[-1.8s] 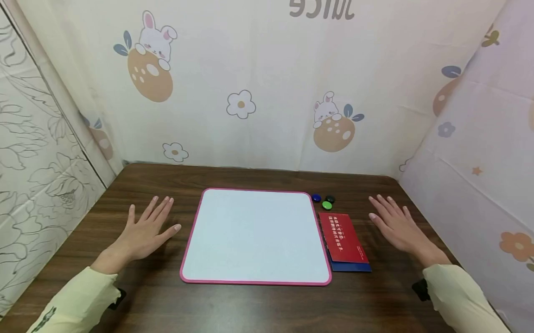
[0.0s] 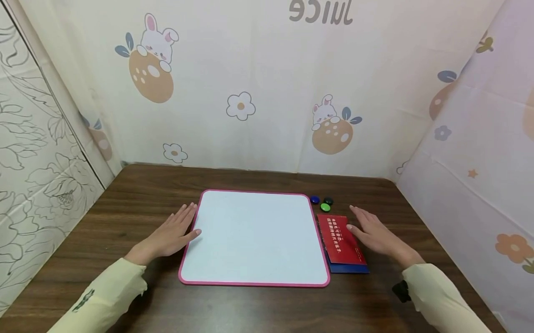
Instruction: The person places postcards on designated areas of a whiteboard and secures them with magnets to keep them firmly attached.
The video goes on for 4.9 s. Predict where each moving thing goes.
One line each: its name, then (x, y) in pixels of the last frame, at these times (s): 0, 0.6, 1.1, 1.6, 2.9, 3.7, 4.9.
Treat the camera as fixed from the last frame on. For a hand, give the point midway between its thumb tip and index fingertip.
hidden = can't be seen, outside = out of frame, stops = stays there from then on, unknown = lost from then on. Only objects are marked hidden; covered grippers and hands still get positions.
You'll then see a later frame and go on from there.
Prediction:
red postcard with white text: (341, 240) (341, 240) (341, 240) (341, 240) (346, 239) (346, 235) (326, 233)
right hand: (358, 219) (356, 226) (358, 236) (359, 239) (363, 236) (365, 230) (344, 227)

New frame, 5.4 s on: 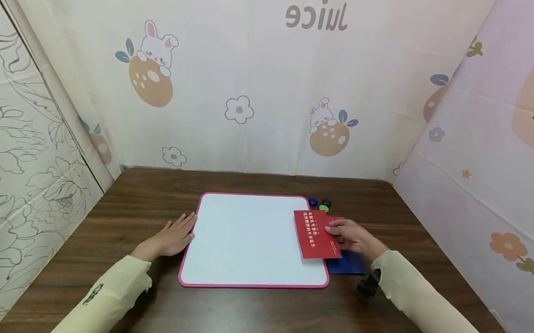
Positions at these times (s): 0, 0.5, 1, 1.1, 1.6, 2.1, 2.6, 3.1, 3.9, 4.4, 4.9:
red postcard with white text: (317, 234) (309, 235) (305, 237) (304, 237) (302, 237) stops
right hand: (335, 228) (328, 229) (324, 230) (323, 231) (321, 230) (321, 233) (320, 234) (320, 234) (320, 233) (322, 227) (328, 215)

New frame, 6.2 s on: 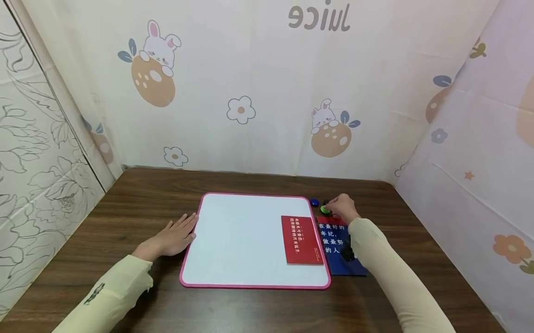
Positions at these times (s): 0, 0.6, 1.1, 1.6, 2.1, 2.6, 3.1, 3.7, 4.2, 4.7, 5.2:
green round magnet: (325, 210) (325, 209) (325, 210) (324, 209) (325, 208) (323, 207) (318, 205) (307, 208) (301, 210) (298, 214) (297, 214)
right hand: (337, 207) (337, 210) (336, 210) (337, 208) (337, 207) (335, 206) (328, 205) (318, 206) (312, 209) (309, 211) (307, 213)

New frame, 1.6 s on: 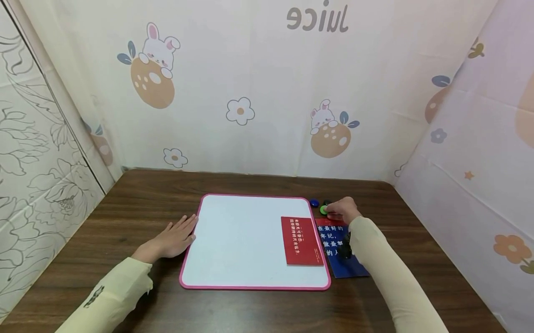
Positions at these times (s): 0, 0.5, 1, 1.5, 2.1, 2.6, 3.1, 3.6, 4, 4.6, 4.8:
green round magnet: (324, 210) (324, 209) (323, 207) (317, 206) (307, 208) (301, 211) (298, 215) stops
right hand: (337, 209) (337, 208) (334, 206) (328, 205) (318, 207) (311, 210) (309, 211) stops

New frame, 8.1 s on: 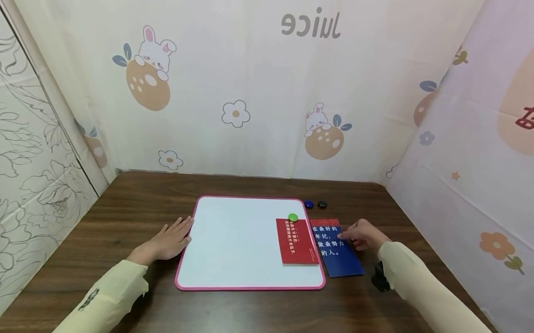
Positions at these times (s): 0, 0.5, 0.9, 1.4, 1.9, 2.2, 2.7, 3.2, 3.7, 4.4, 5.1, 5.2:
blue postcard with white text: (336, 250) (337, 251) (338, 251) (339, 250) (341, 249) (343, 248) (345, 247) (339, 240) (331, 237) (313, 233) (293, 230) (291, 230)
right hand: (354, 240) (354, 244) (353, 244) (354, 242) (356, 241) (358, 240) (357, 236) (353, 231) (342, 228) (324, 222) (306, 219) (305, 219)

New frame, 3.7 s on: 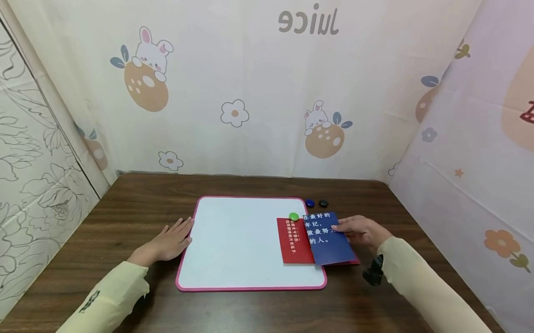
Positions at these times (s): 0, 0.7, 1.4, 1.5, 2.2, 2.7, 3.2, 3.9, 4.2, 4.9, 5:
blue postcard with white text: (329, 238) (310, 233) (291, 230) (290, 230) (274, 232) (266, 234) (262, 236) stops
right hand: (344, 227) (325, 222) (307, 219) (305, 218) (291, 221) (283, 221) (280, 223) (280, 228) (280, 230) stops

